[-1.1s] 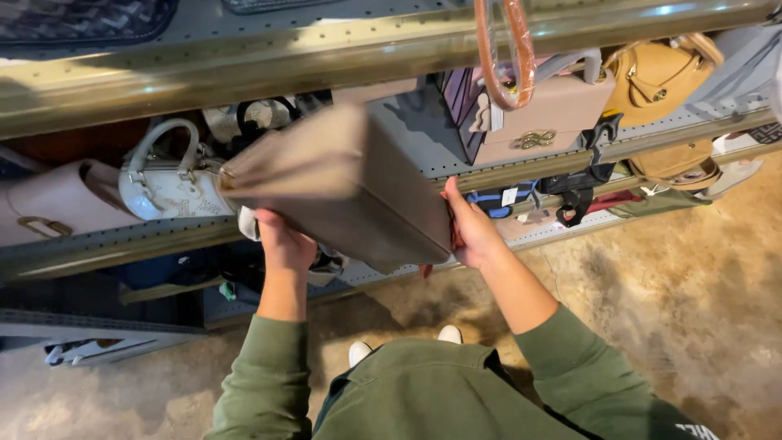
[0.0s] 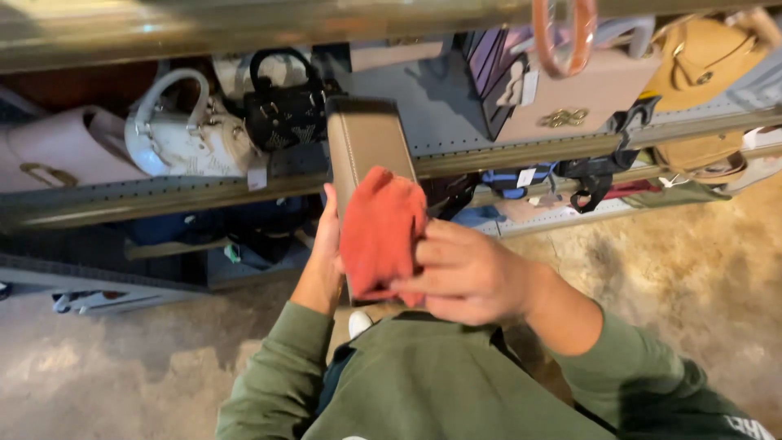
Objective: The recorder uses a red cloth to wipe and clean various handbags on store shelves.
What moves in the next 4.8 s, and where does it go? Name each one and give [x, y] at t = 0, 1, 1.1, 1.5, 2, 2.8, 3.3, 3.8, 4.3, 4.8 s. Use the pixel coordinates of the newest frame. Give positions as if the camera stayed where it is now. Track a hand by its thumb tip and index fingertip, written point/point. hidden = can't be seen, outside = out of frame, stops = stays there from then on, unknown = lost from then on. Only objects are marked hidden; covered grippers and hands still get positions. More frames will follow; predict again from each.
taupe handbag with gold clasp: [370, 165] [392, 207] [433, 197] [406, 218] [415, 186] [390, 171] [408, 215] [406, 225] outside outside
red cloth: [382, 235] [461, 145] [382, 178] [420, 145] [384, 197] [479, 240] [509, 247] [528, 216] outside outside
left hand: [325, 187]/[384, 181] [353, 194]/[377, 194] [355, 210]/[381, 213] [362, 201]/[382, 193] [341, 192]/[375, 186] [316, 214]/[328, 176] [319, 189]/[345, 177] [343, 276]/[323, 205] outside outside
right hand: [426, 291]/[399, 273] [431, 195]/[427, 171] [373, 229]/[366, 203] [409, 185]/[408, 171] [390, 254]/[378, 235] [498, 195]/[476, 200] [525, 216]/[480, 187] [504, 265]/[502, 196] outside outside

